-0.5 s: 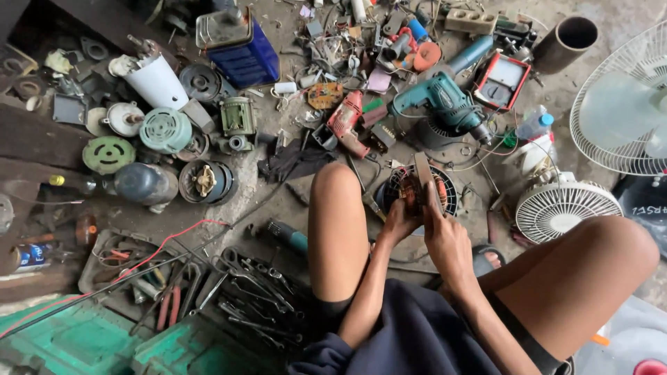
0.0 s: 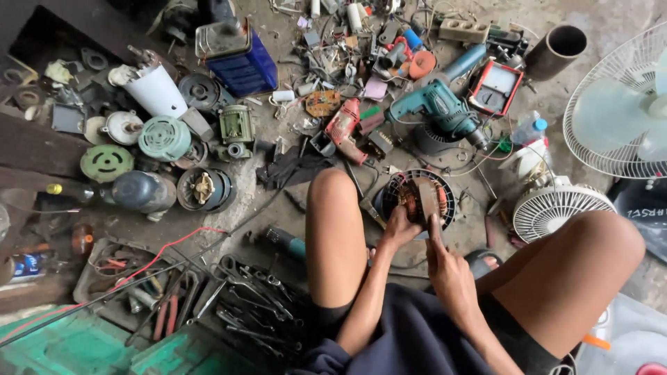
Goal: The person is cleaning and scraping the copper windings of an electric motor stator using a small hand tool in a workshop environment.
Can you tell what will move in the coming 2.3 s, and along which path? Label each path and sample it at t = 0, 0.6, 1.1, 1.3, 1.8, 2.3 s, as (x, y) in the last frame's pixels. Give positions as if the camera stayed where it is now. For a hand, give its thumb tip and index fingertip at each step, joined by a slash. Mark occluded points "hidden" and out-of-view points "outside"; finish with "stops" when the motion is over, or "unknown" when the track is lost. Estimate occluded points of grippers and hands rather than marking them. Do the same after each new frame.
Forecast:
flat metal file: (429, 207) (431, 219) (423, 196) (423, 222) (425, 206) (420, 201)
left hand: (428, 222)/(421, 220) (428, 231)/(422, 230) (420, 223)/(414, 225) (431, 235)/(426, 225) (422, 233)/(418, 226) (418, 231)/(414, 228)
right hand: (429, 248)/(430, 216) (427, 261)/(427, 227) (424, 231)/(429, 199) (421, 265)/(429, 230) (425, 242)/(425, 211) (426, 242)/(426, 210)

